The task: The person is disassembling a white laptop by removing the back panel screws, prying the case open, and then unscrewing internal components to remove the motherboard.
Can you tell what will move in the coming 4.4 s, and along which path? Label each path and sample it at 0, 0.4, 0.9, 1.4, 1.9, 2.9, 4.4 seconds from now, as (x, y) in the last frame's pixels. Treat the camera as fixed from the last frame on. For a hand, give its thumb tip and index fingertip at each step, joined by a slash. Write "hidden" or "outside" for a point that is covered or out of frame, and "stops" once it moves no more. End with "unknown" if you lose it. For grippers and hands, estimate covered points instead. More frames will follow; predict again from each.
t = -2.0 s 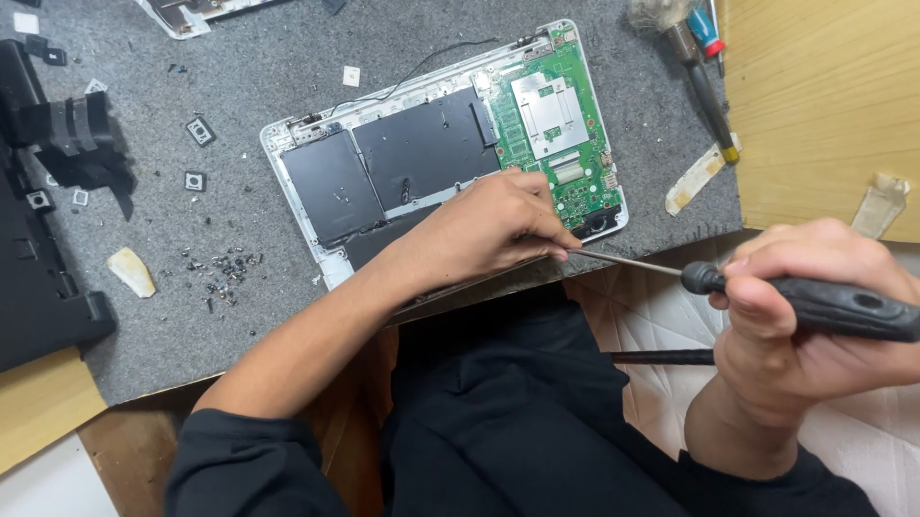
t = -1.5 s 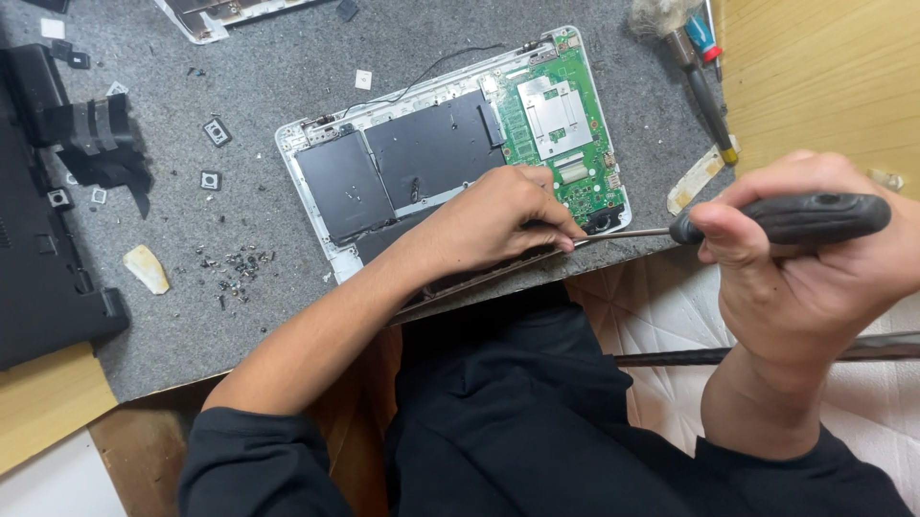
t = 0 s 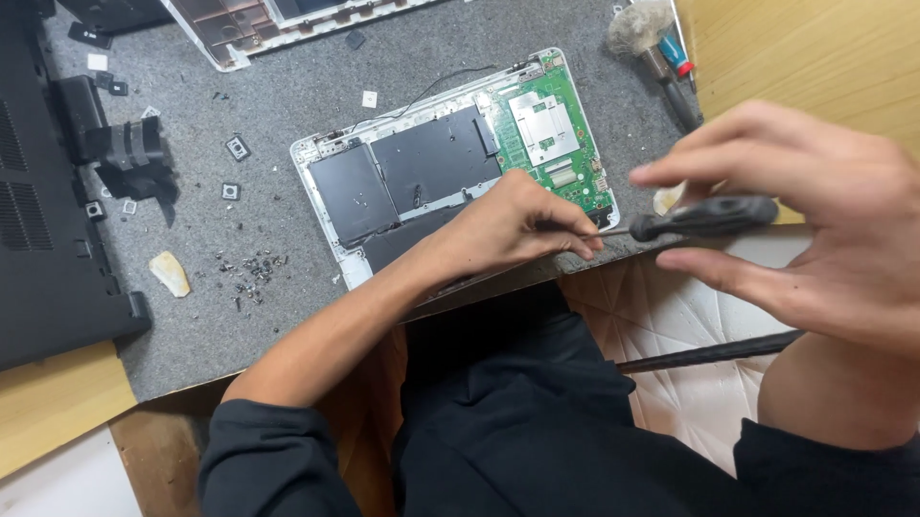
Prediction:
black-handled screwdriver: (676, 224) (650, 248) (666, 221) (661, 240) (655, 263) (684, 249) (724, 232)
left hand: (593, 257)/(604, 248) (596, 273)/(587, 257) (598, 256)/(601, 248) (587, 255)/(612, 253) (580, 253)/(617, 251) (599, 266)/(592, 251) (577, 260)/(586, 197)
right hand: (660, 260)/(641, 199) (653, 252)/(664, 253) (640, 275)/(662, 174) (713, 234)/(670, 270) (691, 243)/(637, 300) (629, 258)/(698, 232) (725, 205)/(730, 183)

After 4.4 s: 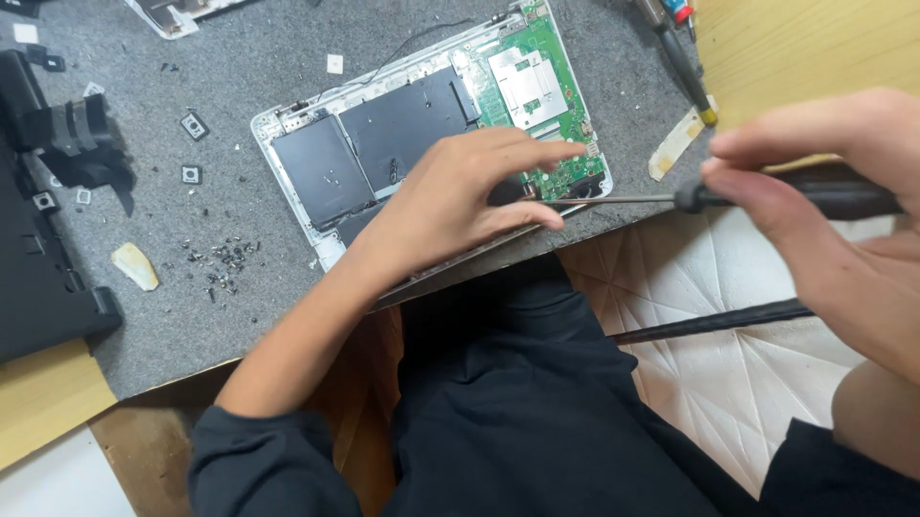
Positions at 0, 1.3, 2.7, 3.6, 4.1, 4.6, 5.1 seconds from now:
black-handled screwdriver: (719, 195) (748, 204) (592, 173) (450, 61) outside outside outside
left hand: (560, 232)/(568, 162) (487, 237)/(475, 176) (364, 266)/(324, 241) (250, 131)/(235, 77) (323, 81)/(320, 52) (317, 78)/(312, 53) (313, 77)/(309, 52)
right hand: (721, 165)/(727, 139) (812, 189)/(827, 191) (634, 169)/(654, 146) (486, 17)/outside outside outside outside

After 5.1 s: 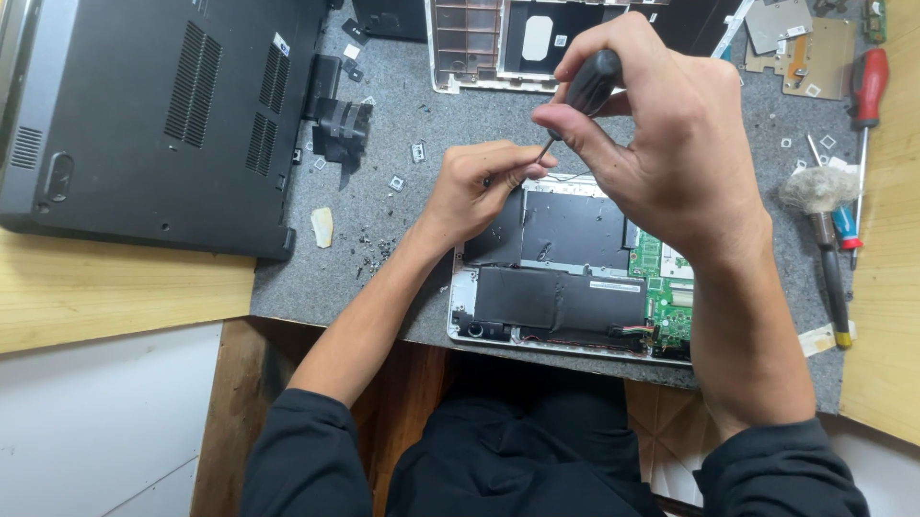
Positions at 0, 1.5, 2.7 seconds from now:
black-handled screwdriver: (566, 118) (532, 120) (450, 141)
left hand: (539, 168)/(549, 154) (546, 169)/(528, 165) (544, 166)/(515, 167)
right hand: (530, 105)/(567, 76) (585, 119)/(520, 123) (478, 174)/(499, 148)

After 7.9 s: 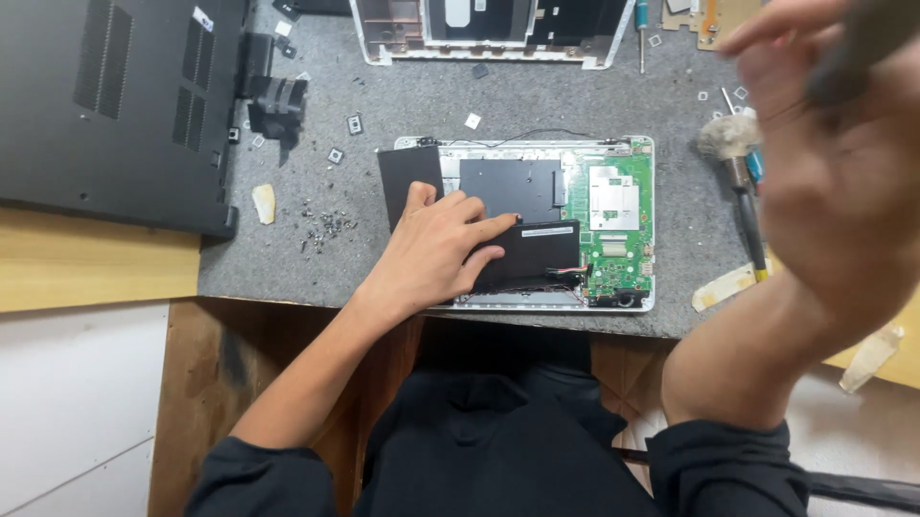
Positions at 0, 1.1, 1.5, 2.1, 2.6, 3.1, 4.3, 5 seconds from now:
black-handled screwdriver: (841, 72) (587, 327) (570, 334) (551, 336) (554, 350) (592, 365) (581, 367) (736, 390)
black L-shaped laptop battery: (496, 247) (500, 248) (496, 251) (496, 241) (495, 237) (434, 183) (457, 54) (421, 48)
left hand: (500, 251)/(513, 219) (508, 250)/(514, 224) (511, 247)/(515, 221) (513, 239)/(513, 214) (516, 233)/(512, 210) (449, 165)/(449, 156) (464, 46)/(466, 10) (556, 211)/(577, 148)
right hand: (749, 31)/(729, 49) (572, 312)/(576, 308) (566, 316)/(568, 317) (537, 311)/(533, 305) (536, 317)/(538, 316) (573, 322)/(564, 312) (565, 330)/(557, 322) (765, 384)/(733, 362)

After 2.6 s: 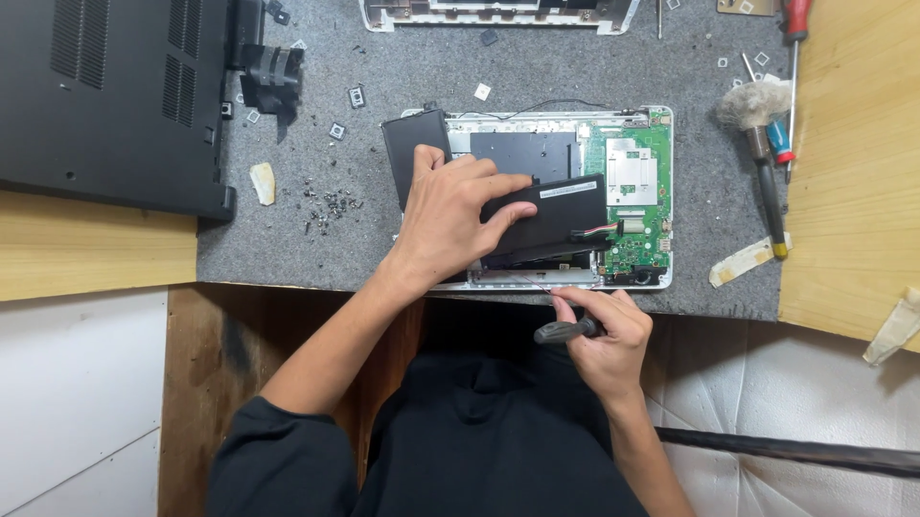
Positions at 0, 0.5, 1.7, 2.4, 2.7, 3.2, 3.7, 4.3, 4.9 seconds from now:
black-handled screwdriver: (572, 329) (610, 343) (599, 346) (766, 364) (766, 252) (731, 229) (706, 200) (696, 197) (686, 208)
black L-shaped laptop battery: (515, 213) (453, 155) (468, 15) (431, 6) stops
left hand: (533, 209)/(528, 185) (464, 136)/(463, 127) (473, 7)/outside (572, 185)/(594, 118) (578, 176)/(601, 125) (571, 198)/(590, 155) (573, 206)/(586, 182) (572, 206)/(584, 181) (577, 218)/(582, 185)
right hand: (553, 296)/(555, 295) (590, 301)/(581, 290) (582, 308)/(574, 301) (799, 358)/(760, 336) (769, 247)/(759, 234) (714, 181)/(706, 214) (677, 155)/(677, 188) (664, 163)/(666, 190) (651, 174)/(656, 201)

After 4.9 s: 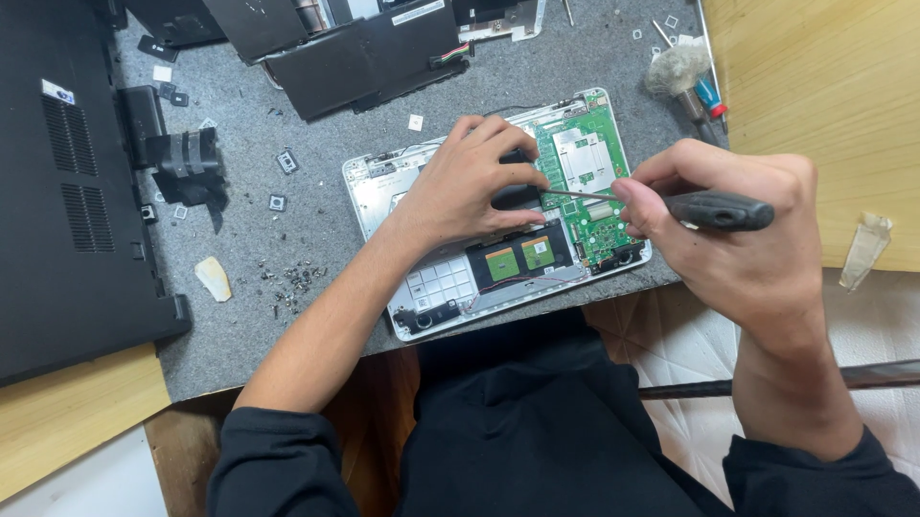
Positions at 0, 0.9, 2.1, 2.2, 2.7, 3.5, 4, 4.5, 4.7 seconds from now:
black-handled screwdriver: (661, 204) (621, 127) (628, 146) (619, 145) (693, 83) (664, 41) (770, 109) (727, 148) (726, 156)
left hand: (547, 223)/(542, 189) (583, 194)/(572, 190) (586, 196)/(568, 188) (586, 203)/(570, 192) (521, 120)/(543, 68) (539, 135)/(558, 97) (499, 85)/(522, 62) (260, 171)/(269, 143) (317, 154)/(329, 132)
right hand: (618, 179)/(630, 203) (599, 160)/(627, 107) (588, 164)/(606, 142) (587, 165)/(602, 140) (639, 85)/(664, 70) (616, 57)/(639, 36) (742, 89)/(752, 89) (729, 139)/(730, 136) (721, 147)/(726, 142)

